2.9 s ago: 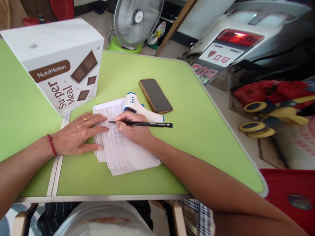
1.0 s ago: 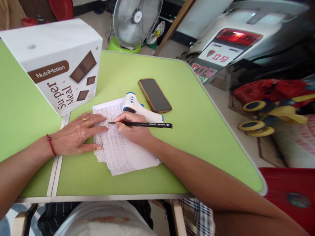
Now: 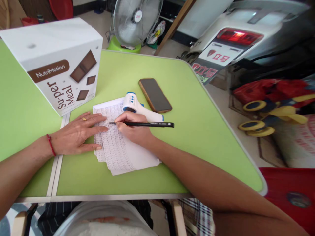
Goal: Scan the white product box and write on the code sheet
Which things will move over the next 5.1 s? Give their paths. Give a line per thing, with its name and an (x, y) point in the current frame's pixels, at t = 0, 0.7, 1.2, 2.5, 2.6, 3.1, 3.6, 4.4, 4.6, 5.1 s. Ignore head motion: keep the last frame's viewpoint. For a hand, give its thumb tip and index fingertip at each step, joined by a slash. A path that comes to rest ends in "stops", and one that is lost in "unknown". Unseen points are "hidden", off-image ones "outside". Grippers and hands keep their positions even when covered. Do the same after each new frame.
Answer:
white NutriMotion product box: (59, 65) (59, 65) (59, 65) (59, 65) (59, 65) (59, 65) (68, 74) (80, 86) (83, 88) (86, 89)
white and blue handheld scanner: (138, 108) (138, 108) (138, 108) (138, 108) (138, 108) (138, 108) (133, 106) (119, 131) (115, 131) (114, 130)
black pen: (142, 124) (142, 125) (140, 127) (143, 125) (143, 126) (141, 131) (131, 133) hidden hidden hidden
right hand: (118, 124)/(116, 125) (118, 124)/(116, 126) (117, 126)/(114, 128) (119, 125)/(118, 127) (119, 126)/(118, 127) (118, 125)/(114, 126) (138, 116)/(131, 102) (110, 154)/(113, 146) (108, 153)/(110, 146) (105, 151)/(110, 147)

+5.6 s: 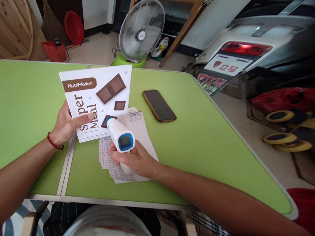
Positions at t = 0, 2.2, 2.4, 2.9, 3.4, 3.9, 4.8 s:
white NutriMotion product box: (97, 102) hidden (73, 83) stops
white and blue handheld scanner: (121, 137) (143, 117) stops
black pen: hidden (139, 146) (139, 143) (147, 132) stops
right hand: (111, 155)/(116, 154) (130, 130)/(128, 126) (133, 128)/(123, 125) (129, 123)/(122, 128) (122, 133)/(121, 133) stops

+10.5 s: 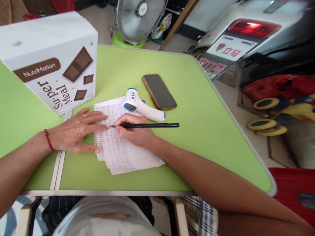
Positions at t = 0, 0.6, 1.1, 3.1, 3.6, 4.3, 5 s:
white NutriMotion product box: (53, 62) (53, 62) (53, 62) (72, 69) (93, 83) (93, 85) hidden
white and blue handheld scanner: (140, 106) (140, 106) (140, 106) (132, 102) (121, 127) (117, 130) (120, 132)
black pen: (145, 125) (146, 125) (146, 125) (128, 137) stops
left hand: (100, 151)/(108, 129) (99, 151)/(108, 130) (100, 152)/(108, 130) (74, 103)/(61, 82) (88, 114)/(79, 96) (90, 117)/(84, 97) unknown
right hand: (118, 128)/(117, 129) (118, 128)/(118, 129) (119, 128)/(118, 129) (130, 113)/(134, 100) (110, 142)/(112, 135) (104, 147)/(109, 138) (106, 142)/(108, 145)

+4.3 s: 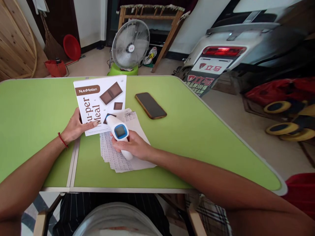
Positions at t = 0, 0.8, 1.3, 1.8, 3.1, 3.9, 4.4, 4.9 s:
white NutriMotion product box: (101, 104) hidden hidden (101, 104) (100, 104) hidden hidden (87, 97)
white and blue handheld scanner: (119, 131) (121, 132) (121, 132) (121, 132) (121, 132) (131, 111) (132, 116) (137, 117)
right hand: (111, 145)/(115, 140) (112, 142)/(114, 146) (112, 143)/(115, 145) (112, 142)/(115, 147) (111, 143)/(115, 147) (128, 121)/(128, 113) (133, 123)/(132, 117) (123, 133)/(120, 130)

